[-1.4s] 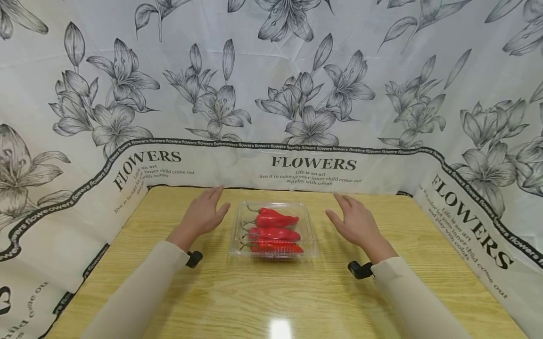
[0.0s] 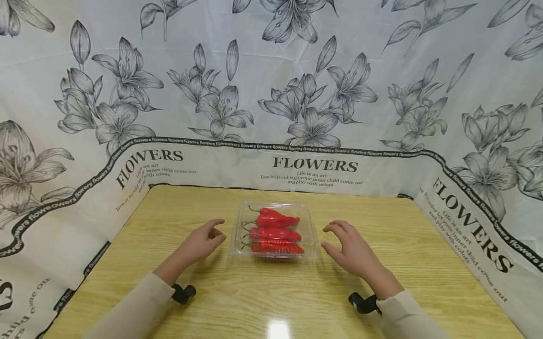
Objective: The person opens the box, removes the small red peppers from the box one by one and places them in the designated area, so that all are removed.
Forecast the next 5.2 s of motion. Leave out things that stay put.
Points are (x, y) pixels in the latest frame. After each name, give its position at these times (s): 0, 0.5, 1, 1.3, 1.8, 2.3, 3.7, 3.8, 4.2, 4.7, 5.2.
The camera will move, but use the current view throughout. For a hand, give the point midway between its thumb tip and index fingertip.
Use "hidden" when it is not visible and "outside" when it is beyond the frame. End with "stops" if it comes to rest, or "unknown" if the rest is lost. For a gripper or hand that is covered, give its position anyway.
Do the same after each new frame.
left hand: (234, 226) (238, 235) (241, 249) (242, 251) (245, 253) (245, 253) (246, 244) (246, 243) stops
right hand: (330, 237) (328, 243) (325, 252) (324, 255) (323, 257) (322, 253) (320, 252) stops

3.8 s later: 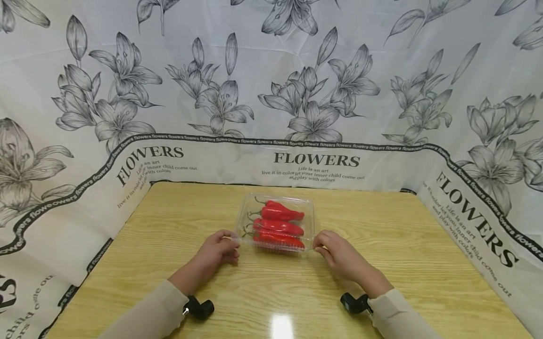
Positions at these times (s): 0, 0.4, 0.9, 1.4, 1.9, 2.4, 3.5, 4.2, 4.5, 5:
left hand: (247, 239) (245, 235) (244, 234) (245, 236) (245, 236) (246, 237) (247, 221) (249, 211) stops
right hand: (322, 248) (320, 248) (321, 248) (320, 246) (321, 243) (325, 235) (329, 199) (330, 181) (328, 173) (325, 167)

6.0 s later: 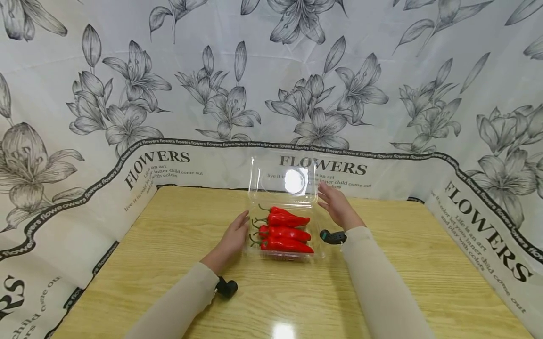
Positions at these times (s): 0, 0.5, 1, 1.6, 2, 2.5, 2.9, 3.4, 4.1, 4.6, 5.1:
small red pepper: (285, 220) (285, 220) (285, 220) (285, 220) (285, 220) (285, 219) (285, 220) (288, 217) (299, 208) (321, 204) (342, 206)

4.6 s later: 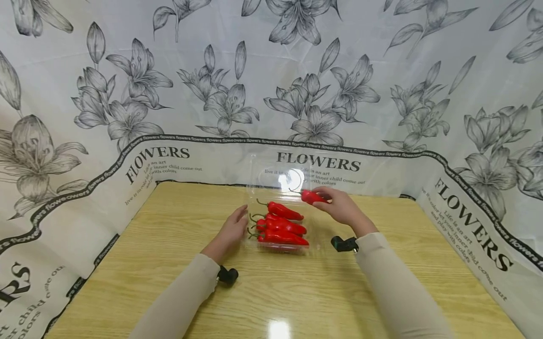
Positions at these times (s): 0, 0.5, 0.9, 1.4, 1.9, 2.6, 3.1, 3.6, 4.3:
small red pepper: (316, 199) (336, 201) (355, 207) (373, 218) (390, 224) (398, 228) (396, 231) (395, 231) hidden
right hand: (319, 198) (339, 200) (359, 206) (376, 216) (393, 223) (403, 228) (400, 229) (396, 228) (376, 213)

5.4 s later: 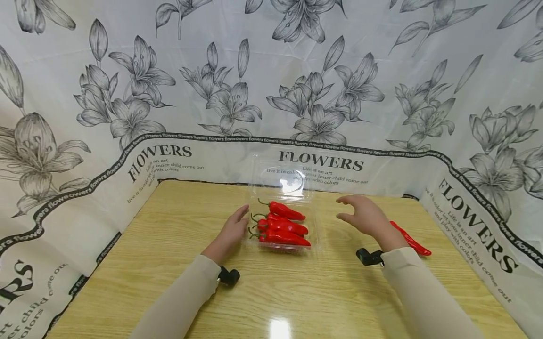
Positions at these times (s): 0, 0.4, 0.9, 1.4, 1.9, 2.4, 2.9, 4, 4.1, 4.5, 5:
small red pepper: (284, 238) (284, 238) (284, 238) (284, 238) (284, 238) (284, 238) (284, 238) (282, 238) (282, 238) (284, 237) (292, 228)
right hand: (345, 208) (335, 212) (324, 218) (312, 224) (303, 228) (297, 234) (290, 237) (290, 238) (290, 238) (294, 238) (302, 229)

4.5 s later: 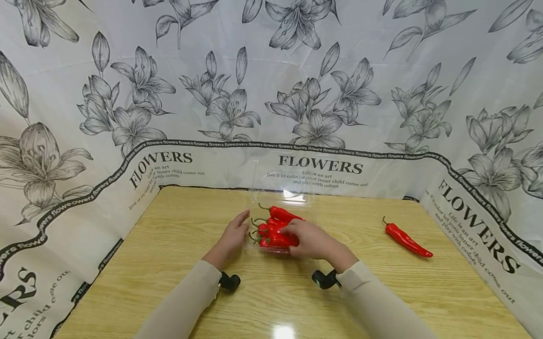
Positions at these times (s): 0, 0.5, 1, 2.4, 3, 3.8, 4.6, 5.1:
small red pepper: (284, 240) (292, 231) (308, 215) (353, 211) (367, 220) (377, 228) (384, 235) (387, 237)
right hand: (294, 241) (302, 232) (316, 216) (360, 210) (374, 219) (385, 228) (392, 234) (395, 236)

